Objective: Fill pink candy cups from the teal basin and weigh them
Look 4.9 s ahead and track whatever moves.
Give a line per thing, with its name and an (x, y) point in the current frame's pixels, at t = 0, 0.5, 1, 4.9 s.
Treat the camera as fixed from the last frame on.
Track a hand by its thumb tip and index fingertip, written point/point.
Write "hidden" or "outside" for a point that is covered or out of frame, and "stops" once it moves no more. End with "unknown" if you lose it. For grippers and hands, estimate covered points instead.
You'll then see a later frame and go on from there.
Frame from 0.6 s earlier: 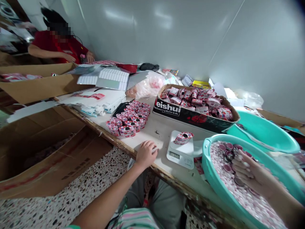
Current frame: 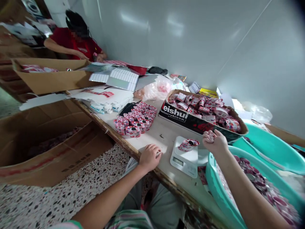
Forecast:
pink patterned candy cup: (188, 145) (188, 145) (188, 145) (137, 135)
handful of pale pink candies: (210, 136) (198, 135) (197, 134) hidden
left hand: (161, 154)/(162, 153) (162, 154)/(162, 154) (161, 154)/(162, 154) (138, 139)/(142, 132)
right hand: (213, 131)/(213, 133) (202, 129)/(201, 131) (199, 127)/(201, 132) (239, 186)/(239, 187)

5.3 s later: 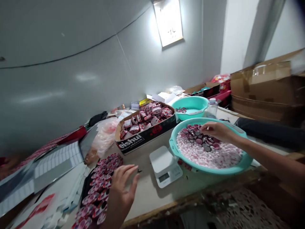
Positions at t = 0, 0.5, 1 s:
left hand: (136, 176)/(137, 168) (190, 139)/(195, 138) (193, 137)/(195, 137)
right hand: (202, 131)/(202, 132) (210, 126)/(208, 128) (211, 125)/(209, 127)

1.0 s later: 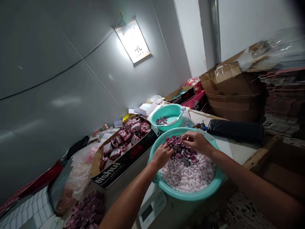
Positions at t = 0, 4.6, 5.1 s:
right hand: (182, 141)/(182, 142) outside/(93, 227) outside

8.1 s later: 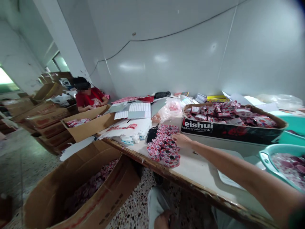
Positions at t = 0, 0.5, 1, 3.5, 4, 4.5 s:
left hand: (172, 217)/(174, 217) (172, 179)/(175, 181) (175, 182)/(177, 183) (171, 189)/(171, 190) unknown
right hand: (177, 140)/(174, 141) (171, 177)/(170, 176) (181, 184)/(174, 185) unknown

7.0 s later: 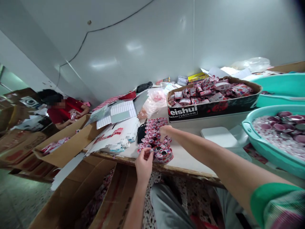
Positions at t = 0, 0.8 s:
left hand: (153, 152)/(152, 151) (161, 152)/(164, 149)
right hand: (161, 144)/(161, 136) (161, 136)/(165, 136)

